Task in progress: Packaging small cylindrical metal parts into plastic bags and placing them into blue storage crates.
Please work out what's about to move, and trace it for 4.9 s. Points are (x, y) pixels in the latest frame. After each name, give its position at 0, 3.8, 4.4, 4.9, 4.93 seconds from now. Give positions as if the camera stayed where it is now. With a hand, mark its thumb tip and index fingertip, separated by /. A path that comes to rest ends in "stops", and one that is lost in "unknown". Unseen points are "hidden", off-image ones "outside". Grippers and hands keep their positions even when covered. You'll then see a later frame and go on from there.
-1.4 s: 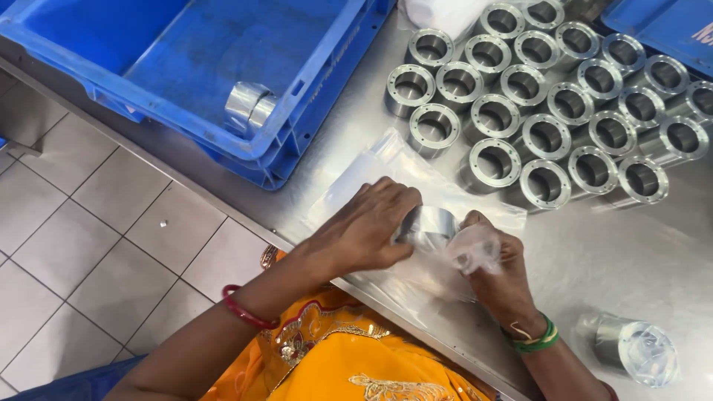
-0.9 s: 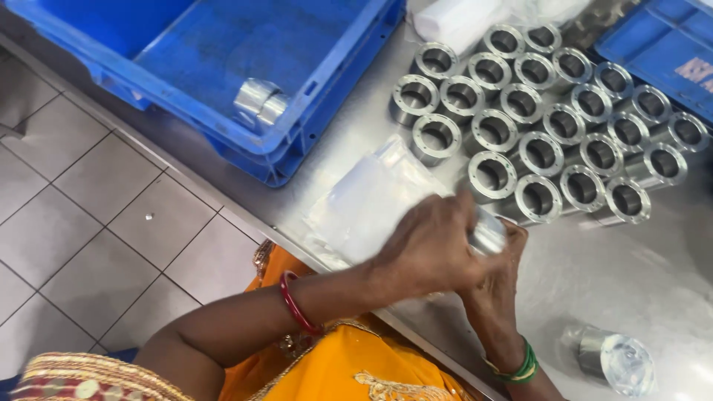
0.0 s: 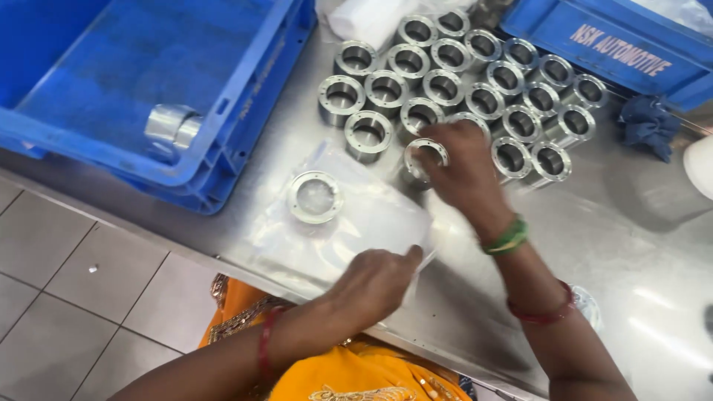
cylindrical metal part: hidden (647, 231) (674, 341) stops
cylindrical metal part: (547, 164) (547, 164) (547, 164) (558, 211) (556, 210)
right hand: (407, 159)/(418, 137) (501, 251)/(504, 242) (555, 212)/(608, 174) (514, 237)/(579, 190) (514, 234)/(575, 185)

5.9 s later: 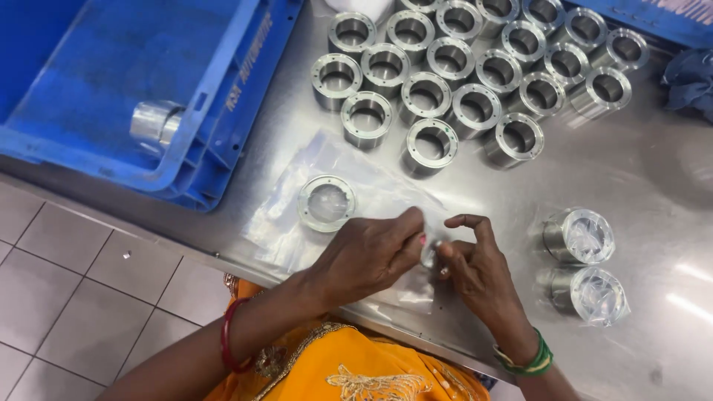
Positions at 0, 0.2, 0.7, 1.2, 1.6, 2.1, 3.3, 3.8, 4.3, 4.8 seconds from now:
cylindrical metal part: (436, 255) (439, 252) (450, 240) (491, 236) (535, 176) stops
cylindrical metal part: (515, 140) (515, 140) (515, 140) (515, 140) (504, 127) (484, 204) (455, 235) (506, 242) (531, 215) (531, 215)
cylindrical metal part: (430, 147) (430, 147) (430, 147) (430, 147) (430, 147) (430, 147) (430, 147) (430, 147) (406, 127) (422, 252)
left hand: (424, 238)/(410, 235) (484, 254)/(483, 235) (439, 241)/(432, 204) (452, 300)/(444, 239) (418, 265)/(415, 267) (417, 248)/(406, 248) (452, 261)/(436, 215) (418, 290)/(419, 270) (413, 262)/(403, 261) (401, 246)/(389, 242)
right hand: (438, 252)/(452, 232) (421, 269)/(447, 233) (451, 267)/(442, 233) (501, 201)/(519, 188) (496, 141)/(538, 97) (459, 231)/(478, 185) (450, 269)/(459, 224) (504, 212)/(510, 205) (377, 148)/(411, 97) (428, 247)/(440, 234)

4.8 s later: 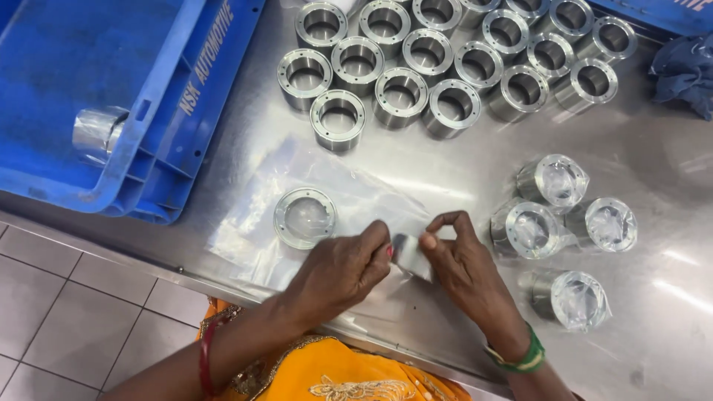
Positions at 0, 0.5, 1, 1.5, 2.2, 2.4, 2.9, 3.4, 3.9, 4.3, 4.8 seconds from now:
cylindrical metal part: (411, 254) (419, 245) (455, 230) (603, 116) (568, 142) stops
cylindrical metal part: (452, 108) (452, 108) (452, 108) (452, 108) (424, 121) (419, 177) (416, 262) (423, 251) (440, 241) (467, 181) (497, 136)
left hand: (390, 249)/(378, 246) (436, 268)/(429, 241) (456, 258)/(431, 229) (413, 276)/(410, 253) (412, 257)/(401, 255) (401, 245)/(396, 252) (399, 244)/(384, 238) (428, 289)/(424, 231) (459, 273)/(428, 227) (400, 314)/(405, 280) (395, 277)/(379, 276)
right hand: (417, 250)/(429, 235) (441, 256)/(440, 248) (427, 265)/(464, 202) (620, 84)/(637, 84) (415, 139)/(438, 87) (436, 188)/(443, 136) (415, 255)/(427, 218) (445, 264)/(447, 250) (433, 272)/(456, 217) (458, 147)/(470, 141) (371, 116)/(390, 63)

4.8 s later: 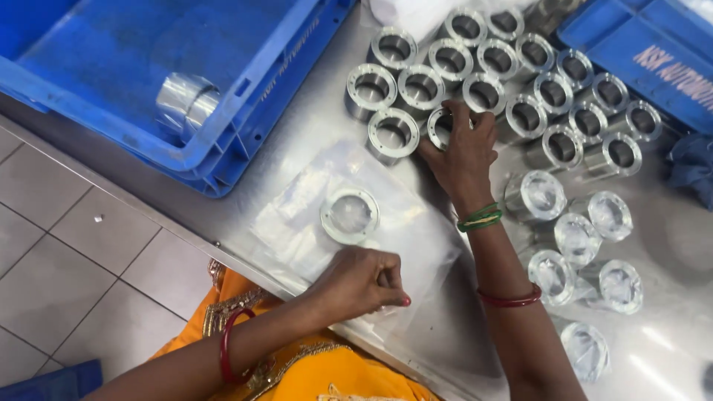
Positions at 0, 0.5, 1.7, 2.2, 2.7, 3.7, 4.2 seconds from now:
cylindrical metal part: (446, 128) (455, 287) (451, 253) (486, 186) (476, 166) stops
cylindrical metal part: (392, 135) (392, 135) (392, 135) (392, 135) (392, 134) (424, 217) (440, 258)
left hand: (407, 300)/(392, 294) (411, 270)/(407, 271) (452, 288)/(430, 237) (407, 313)/(416, 289) (415, 286)/(400, 281) (484, 302)/(480, 272) (446, 285)/(425, 246)
right hand: (416, 146)/(449, 105) (450, 290)/(454, 246) (439, 296)/(458, 253) (475, 162)/(488, 151) (383, 126)/(406, 89) (441, 287)/(451, 264) (433, 300)/(448, 259)

